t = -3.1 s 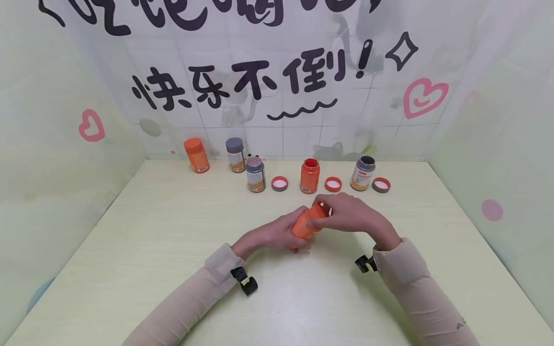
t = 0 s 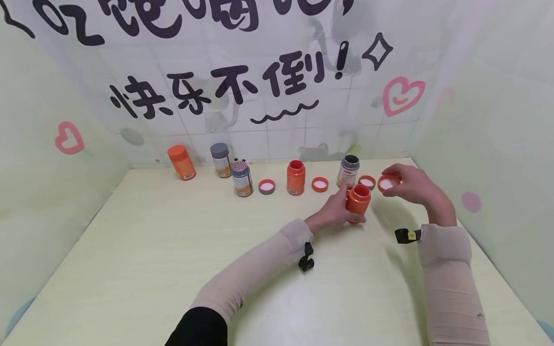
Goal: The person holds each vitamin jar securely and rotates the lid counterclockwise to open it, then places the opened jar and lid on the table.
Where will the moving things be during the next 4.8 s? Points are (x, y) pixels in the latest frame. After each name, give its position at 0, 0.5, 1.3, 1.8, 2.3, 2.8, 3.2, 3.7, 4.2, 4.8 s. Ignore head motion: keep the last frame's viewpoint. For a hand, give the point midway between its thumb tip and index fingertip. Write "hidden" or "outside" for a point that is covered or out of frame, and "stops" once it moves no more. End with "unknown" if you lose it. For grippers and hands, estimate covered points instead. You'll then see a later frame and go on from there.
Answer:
orange jar lid: (388, 184) (384, 193) (378, 208) stops
orange vitamin jar: (183, 165) (183, 165) (183, 165) (183, 165) (183, 165) (183, 165) (183, 165) (183, 165) (183, 166) (187, 181)
orange jar lid: (177, 151) (177, 151) (177, 151) (177, 151) (177, 151) (177, 151) (177, 151) (177, 151) (176, 152) (180, 163)
left hand: (353, 202) (346, 205) (268, 198) (228, 201) (206, 198) (191, 191) (170, 176) (169, 159) (172, 159) (176, 168)
right hand: (374, 184) (373, 194) (369, 208) (368, 209) (368, 207) (375, 199) (346, 205) (301, 228) (293, 236) (291, 235)

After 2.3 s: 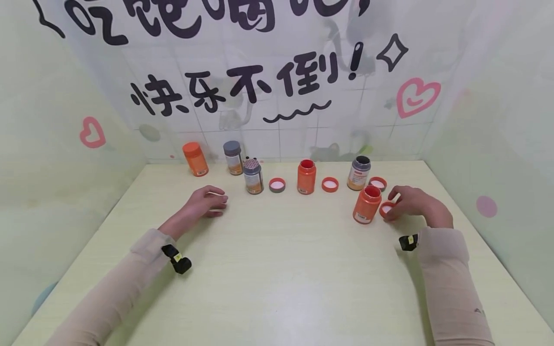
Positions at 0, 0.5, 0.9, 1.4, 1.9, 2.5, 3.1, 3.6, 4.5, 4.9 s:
orange vitamin jar: (197, 161) (197, 161) (197, 161) (197, 161) (197, 162) (201, 177) (233, 202) (262, 211) (274, 226) (275, 227)
orange jar lid: (191, 148) (191, 148) (191, 148) (191, 148) (191, 149) (195, 160) (236, 181) (270, 192) (284, 210) (286, 213)
left hand: (218, 195) (204, 187) (184, 172) (183, 155) (186, 155) (191, 164) (230, 184) (266, 200) (279, 223) (281, 229)
right hand: (379, 208) (387, 200) (357, 204) (311, 226) (304, 234) (301, 233) (296, 222) (292, 207) (284, 207) (279, 216)

